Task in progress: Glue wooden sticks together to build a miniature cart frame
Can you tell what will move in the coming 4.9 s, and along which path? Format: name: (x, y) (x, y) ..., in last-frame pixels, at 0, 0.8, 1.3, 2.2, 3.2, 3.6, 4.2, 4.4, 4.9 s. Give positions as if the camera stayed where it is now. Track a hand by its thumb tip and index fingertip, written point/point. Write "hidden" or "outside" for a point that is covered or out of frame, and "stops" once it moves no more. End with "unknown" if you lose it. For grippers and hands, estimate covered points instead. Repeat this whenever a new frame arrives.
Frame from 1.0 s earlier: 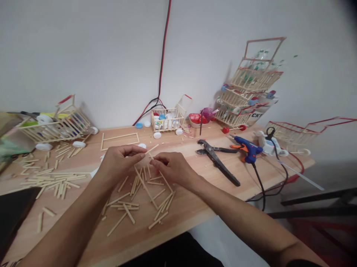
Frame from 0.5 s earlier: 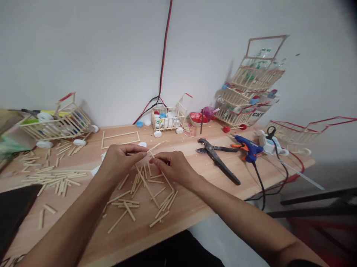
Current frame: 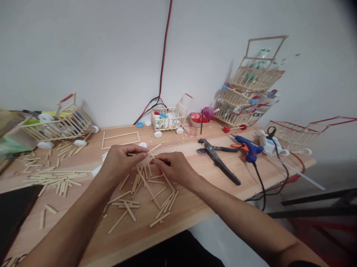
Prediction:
rectangular wooden stick frame with protruding end: (155, 179) (165, 155) (170, 147) (169, 149) (158, 169) (158, 169) (154, 172) (151, 173) (146, 175)
left hand: (149, 154)/(149, 152) (148, 143)/(151, 144) (169, 169)/(168, 166) (160, 163)/(160, 150) (150, 146)/(151, 145) (150, 148)/(152, 146) (148, 148)/(148, 149) (146, 148)/(145, 148) (140, 150)/(141, 151)
right hand: (156, 161)/(156, 171) (171, 140)/(167, 144) (179, 133)/(172, 137) (177, 135)/(170, 140) (159, 153)/(155, 161) (159, 154)/(159, 165) (164, 149)/(157, 149) (165, 153)/(161, 151) (154, 166)/(149, 167)

